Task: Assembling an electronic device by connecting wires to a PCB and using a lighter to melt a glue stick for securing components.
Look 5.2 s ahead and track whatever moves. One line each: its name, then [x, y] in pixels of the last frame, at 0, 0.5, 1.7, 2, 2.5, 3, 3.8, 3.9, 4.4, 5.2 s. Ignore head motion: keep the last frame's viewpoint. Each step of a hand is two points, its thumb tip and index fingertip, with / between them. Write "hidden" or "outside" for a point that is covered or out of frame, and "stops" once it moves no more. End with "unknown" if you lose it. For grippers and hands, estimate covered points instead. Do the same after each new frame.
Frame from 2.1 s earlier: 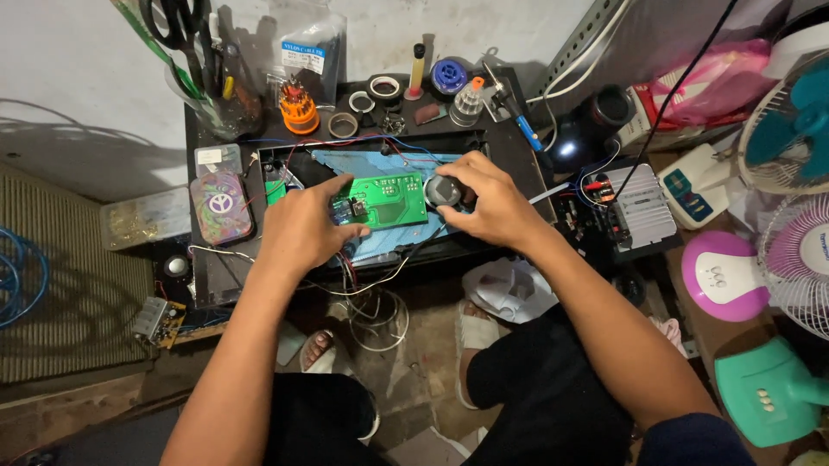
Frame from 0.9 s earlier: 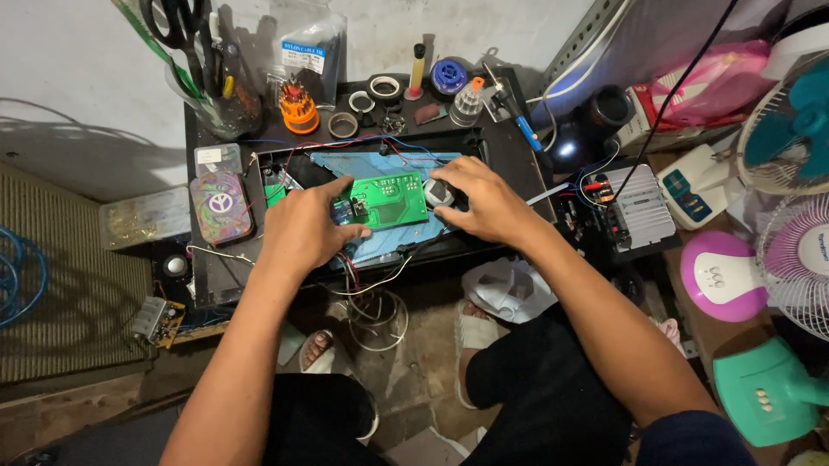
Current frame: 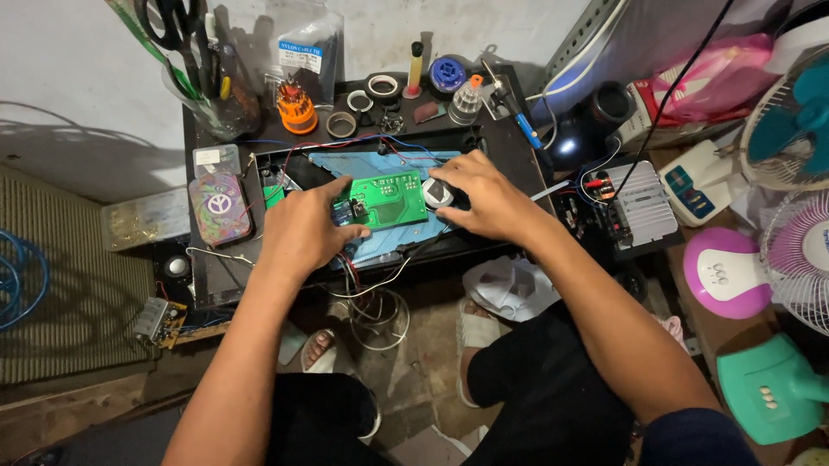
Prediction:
blue lighter: [343, 211] [344, 211] [345, 211] [344, 212] [367, 195] [421, 185] [422, 183] [420, 183] [396, 180] [394, 197]
left hand: [359, 232]/[345, 182] [360, 234]/[347, 184] [359, 234]/[347, 183] [359, 234]/[349, 185] [384, 211]/[375, 172] [438, 198]/[426, 177] [435, 196]/[432, 172] [435, 196]/[433, 171] [410, 198]/[410, 164] [406, 227]/[403, 169]

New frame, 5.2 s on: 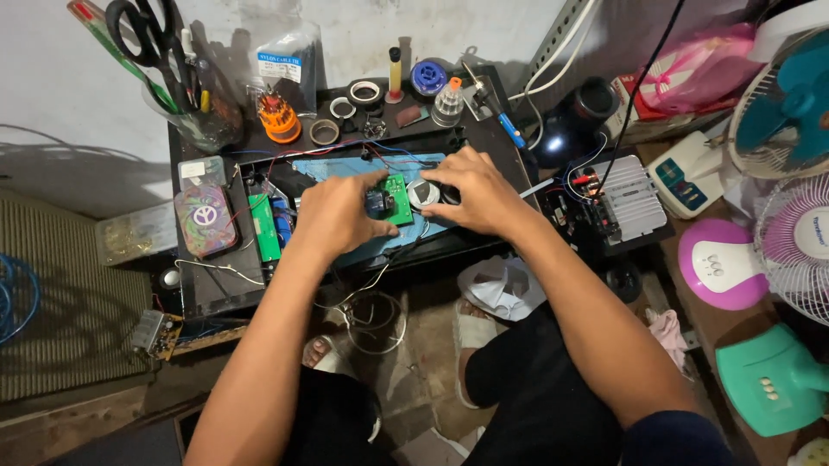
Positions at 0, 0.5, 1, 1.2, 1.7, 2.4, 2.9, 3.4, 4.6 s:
blue lighter: [376, 202] [390, 188] [382, 185] [383, 187] [382, 187] [405, 186] stops
left hand: [388, 231]/[383, 174] [403, 199]/[396, 180] [388, 201]/[391, 165] [388, 200]/[393, 171] [387, 201]/[391, 170] [416, 195]/[413, 177] [417, 199]/[404, 180] stops
right hand: [429, 214]/[424, 179] [428, 214]/[425, 179] [429, 212]/[423, 178] [428, 212]/[423, 177] [427, 211]/[422, 176] [428, 209]/[425, 172] [447, 170]/[479, 159] [425, 180]/[462, 166] [428, 185]/[473, 162]

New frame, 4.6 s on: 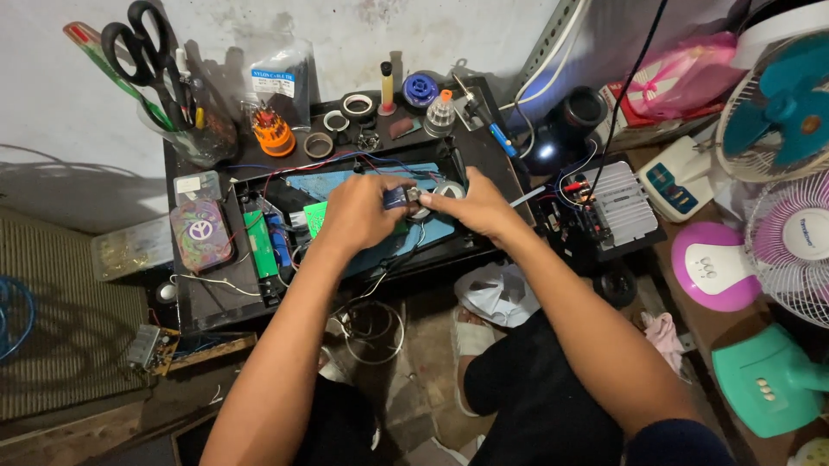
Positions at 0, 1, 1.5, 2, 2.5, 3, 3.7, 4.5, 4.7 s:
blue lighter: [396, 197] [215, 219] [218, 214] [212, 210] [206, 212] [218, 207] [244, 194] [409, 196] [410, 196]
left hand: [410, 206]/[399, 192] [235, 215]/[216, 223] [241, 210]/[226, 219] [240, 204]/[230, 216] [235, 208]/[229, 223] [245, 206]/[235, 226] [273, 190]/[242, 192] [419, 217]/[418, 179] [422, 218]/[420, 179]

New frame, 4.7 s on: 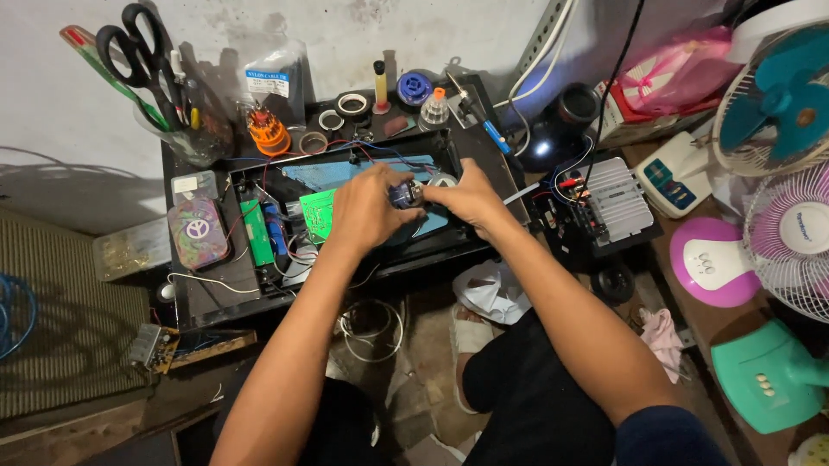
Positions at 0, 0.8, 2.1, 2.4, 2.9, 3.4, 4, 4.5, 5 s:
blue lighter: [403, 194] [406, 196] [217, 227] [231, 227] [215, 229] [215, 229] [219, 226] [222, 224] [226, 224]
left hand: [415, 216]/[412, 177] [420, 218]/[412, 180] [250, 224]/[223, 247] [252, 220]/[236, 238] [244, 216]/[232, 241] [238, 219]/[227, 244] [240, 214]/[228, 238] [245, 221]/[233, 241] [251, 218]/[239, 237]
right hand: [407, 190]/[460, 164] [414, 191]/[458, 163] [419, 190]/[461, 167] [423, 192]/[459, 169] [419, 203]/[459, 169] [419, 204]/[457, 173] [416, 200]/[468, 170] stops

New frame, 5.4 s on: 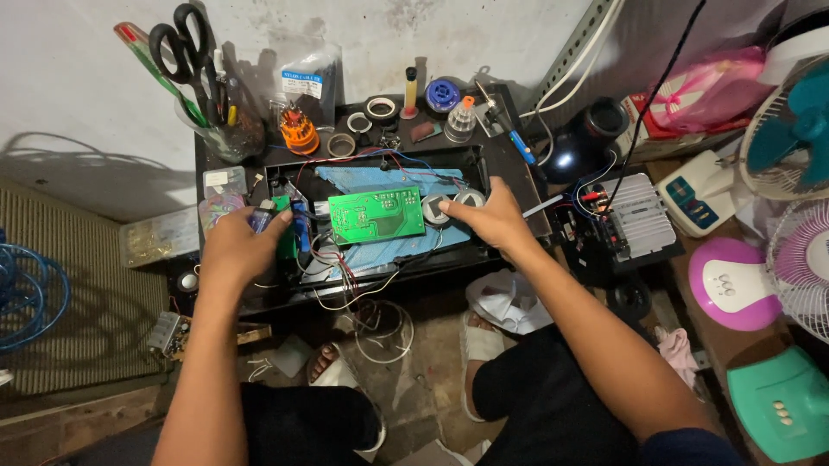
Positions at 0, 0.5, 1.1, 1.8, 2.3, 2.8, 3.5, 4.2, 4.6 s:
blue lighter: [259, 219] [266, 219] [266, 219] [266, 219] [254, 218] [371, 221] [413, 258] [411, 255] [402, 211]
left hand: [282, 217]/[266, 228] [290, 220]/[270, 229] [286, 221]/[268, 225] [283, 223]/[267, 227] [275, 223]/[254, 219] [372, 237]/[382, 211] [415, 274]/[409, 257] [411, 268]/[411, 252] [404, 225]/[404, 207]
right hand: [445, 205]/[492, 183] [446, 205]/[486, 160] [444, 204]/[426, 203] [450, 209]/[425, 205] [444, 215]/[429, 208] [442, 220]/[429, 210] [442, 216]/[430, 205] stops

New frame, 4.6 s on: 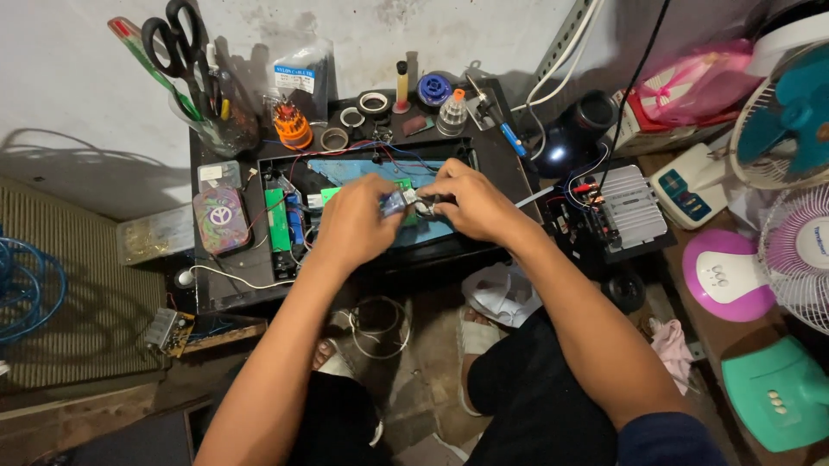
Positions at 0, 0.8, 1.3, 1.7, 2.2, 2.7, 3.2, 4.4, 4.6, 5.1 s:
blue lighter: [395, 202] [383, 189] [380, 189] [401, 193] stops
translucent glue stick: [534, 197] [534, 197] [534, 197] [534, 197] [534, 197] [534, 197] hidden [519, 202] [511, 189] [451, 177]
left hand: [397, 216]/[397, 198] [393, 200]/[388, 187] [387, 202]/[383, 183] [406, 198]/[412, 184] [413, 202]/[429, 177] [407, 206]/[424, 178] stops
right hand: [436, 207]/[423, 192] [428, 211]/[419, 195] [428, 211]/[420, 193] [430, 211]/[424, 194] [432, 212]/[435, 191] [440, 192]/[431, 168] [468, 182]/[459, 168] [537, 222]/[539, 206] [519, 214]/[517, 207] [428, 194]/[432, 193]

